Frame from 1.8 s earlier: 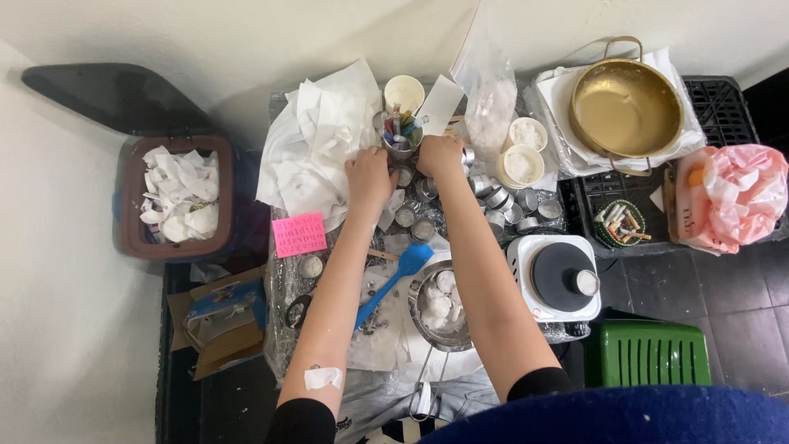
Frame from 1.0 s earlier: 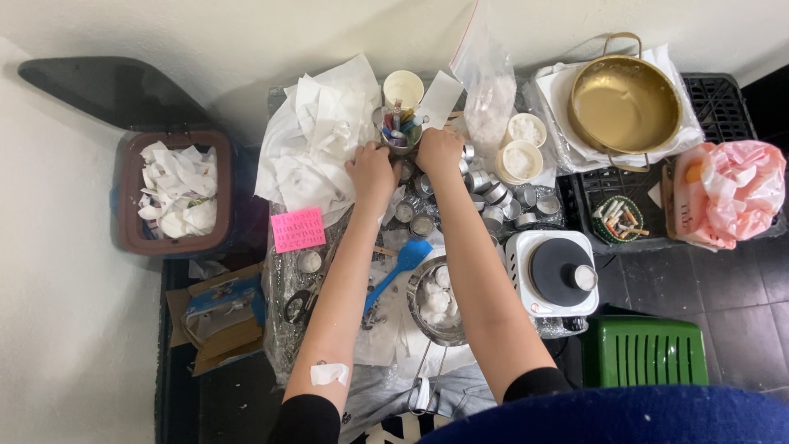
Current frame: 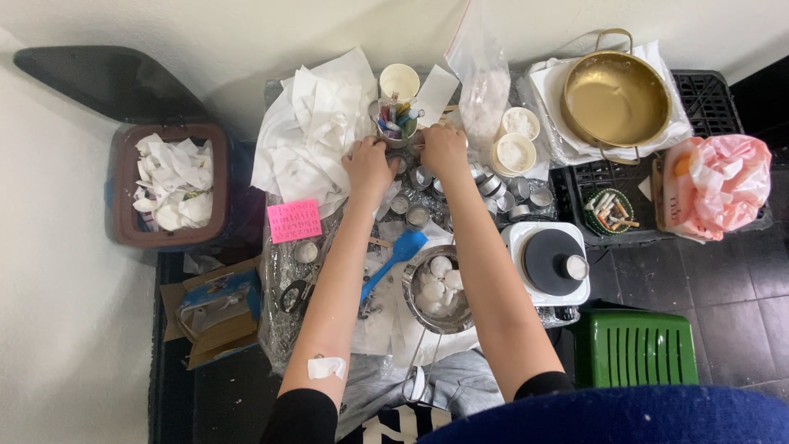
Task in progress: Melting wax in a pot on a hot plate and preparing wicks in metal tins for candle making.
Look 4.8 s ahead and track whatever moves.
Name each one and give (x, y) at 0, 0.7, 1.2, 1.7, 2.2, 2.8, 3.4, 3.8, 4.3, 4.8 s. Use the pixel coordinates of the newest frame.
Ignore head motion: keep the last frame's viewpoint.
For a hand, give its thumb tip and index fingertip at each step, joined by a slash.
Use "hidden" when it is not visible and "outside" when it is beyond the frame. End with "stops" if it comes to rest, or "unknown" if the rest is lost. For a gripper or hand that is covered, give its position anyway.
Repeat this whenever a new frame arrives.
metal tweezers: hidden (493, 272) (513, 330) (480, 349) (435, 329) (594, 327) (604, 298) (600, 297) stops
left hand: (395, 163)/(385, 147) (430, 287)/(429, 271) (439, 340)/(436, 325) (454, 376)/(452, 363) (418, 356)/(415, 343) (411, 364)/(407, 346) (404, 361)/(399, 344) stops
right hand: (426, 148)/(421, 145) (474, 268)/(476, 259) (524, 310)/(494, 307) (459, 334)/(447, 325) (438, 355)/(431, 332) (588, 332)/(597, 315) (615, 309)/(616, 302) (609, 308)/(612, 300) stops

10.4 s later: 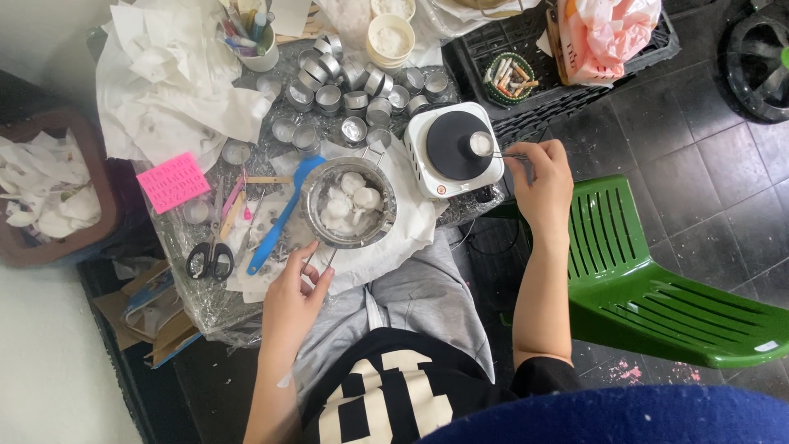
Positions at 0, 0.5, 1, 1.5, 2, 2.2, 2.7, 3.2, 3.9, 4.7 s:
steel melting pot with wire handle: (349, 202) (349, 203) (351, 203) (351, 204) (352, 202) (356, 198) (395, 206) (398, 208) (398, 207) (388, 203)
small aluminium tealight tin: (481, 143) (481, 143) (481, 143) (481, 143) (480, 148) (471, 150) (392, 204) (408, 198) (414, 202) (408, 199)
metal tweezers: (502, 154) (501, 155) (500, 155) (498, 154) (498, 156) (490, 158) (405, 207) (424, 205) stops
left hand: (332, 275)/(315, 246) (332, 275)/(316, 246) (334, 276)/(317, 246) (333, 275)/(317, 245) (333, 275)/(317, 245) (350, 269)/(333, 247) (388, 272)/(372, 249) (386, 273)/(371, 250) (385, 275)/(369, 252) (379, 272)/(362, 251)
right hand: (508, 159)/(512, 150) (505, 156)/(508, 146) (503, 156)/(506, 147) (501, 156)/(504, 149) (501, 158)/(503, 150) (494, 160)/(496, 153) (414, 208)/(414, 199) (436, 207)/(431, 205) stops

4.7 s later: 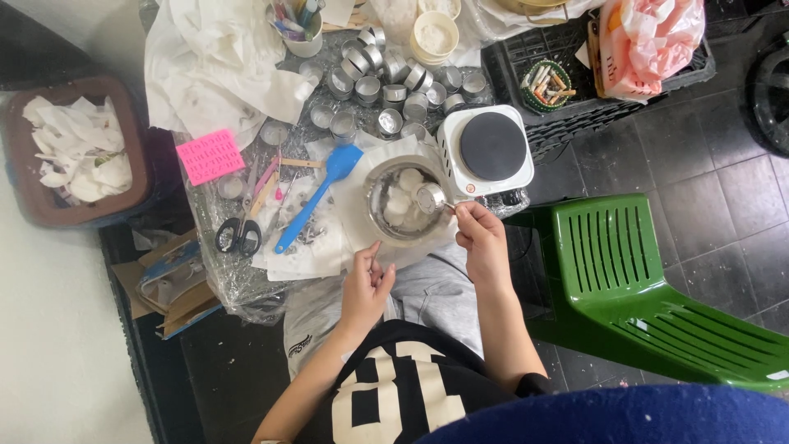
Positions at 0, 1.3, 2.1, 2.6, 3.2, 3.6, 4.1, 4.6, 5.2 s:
steel melting pot with wire handle: (408, 200) (399, 195) (399, 195) (400, 194) (400, 189) (400, 192) (403, 184) stops
small aluminium tealight tin: (430, 197) (423, 183) (423, 182) (423, 182) (386, 180) (351, 161) (318, 142) stops
metal tweezers: (449, 206) (443, 192) (443, 191) (443, 190) (403, 188) (370, 158) (337, 127) hidden hidden
left hand: (394, 268)/(378, 245) (381, 259)/(366, 237) (380, 259)/(365, 236) (381, 259)/(365, 236) (386, 257)/(369, 233) (394, 263)/(379, 231) (277, 188)/(271, 182) (294, 173)/(289, 153) (275, 173)/(269, 162)
right hand: (461, 207)/(453, 212) (453, 193)/(445, 200) (454, 193)/(448, 200) (454, 195)/(448, 200) (413, 189)/(418, 182) (322, 146)/(325, 141) (338, 136)/(336, 127) (328, 138)/(328, 133) (335, 171)/(336, 166)

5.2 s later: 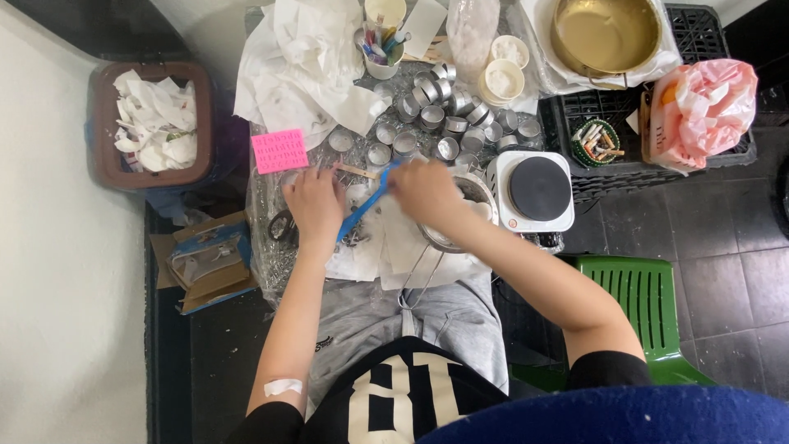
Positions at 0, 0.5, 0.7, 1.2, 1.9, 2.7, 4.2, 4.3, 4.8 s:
thin metal pick: hidden (346, 232) (413, 278) (498, 231) (501, 227) (491, 239) (495, 236) (501, 235) (483, 250)
left hand: (336, 182)/(333, 171) (368, 232)/(365, 226) (411, 255)/(405, 253) (431, 291)/(419, 272) (408, 276)/(396, 266) (413, 276)/(396, 270) (410, 272)/(393, 270) (410, 272)/(394, 270) (447, 288)/(435, 287)
right hand: (393, 191)/(395, 187) (374, 232)/(374, 217) (412, 248)/(402, 238) (512, 245)/(516, 238) (519, 231)/(517, 228) (509, 247)/(509, 242) (511, 249)/(511, 242) (514, 250)/(515, 242) (491, 265)/(495, 259)

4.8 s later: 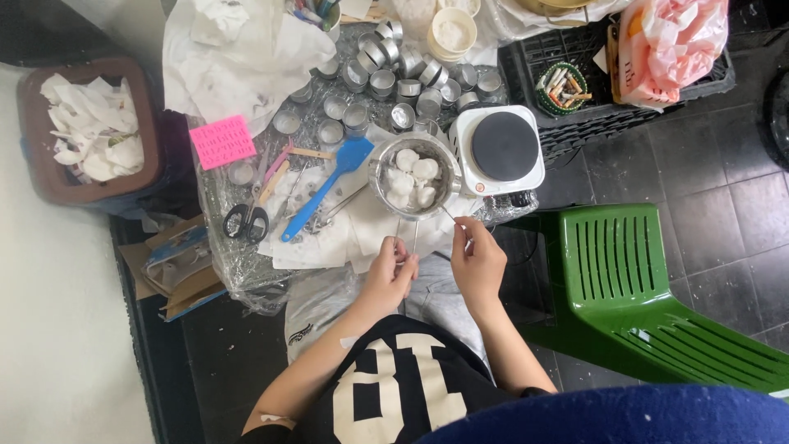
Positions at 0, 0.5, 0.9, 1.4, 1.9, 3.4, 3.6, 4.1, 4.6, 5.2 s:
thin metal pick: (448, 213) (442, 207) (445, 209) (444, 206) (461, 211) (457, 214) (452, 214) (444, 207) (445, 212) (431, 210)
left hand: (416, 257)/(404, 258) (417, 263)/(403, 259) (405, 257)/(393, 257) (406, 258)/(393, 258) (407, 258)/(392, 257) (405, 258)/(391, 257) (406, 259)/(391, 258) (405, 261)/(389, 257) (379, 256)/(366, 250) (377, 251)/(354, 221)

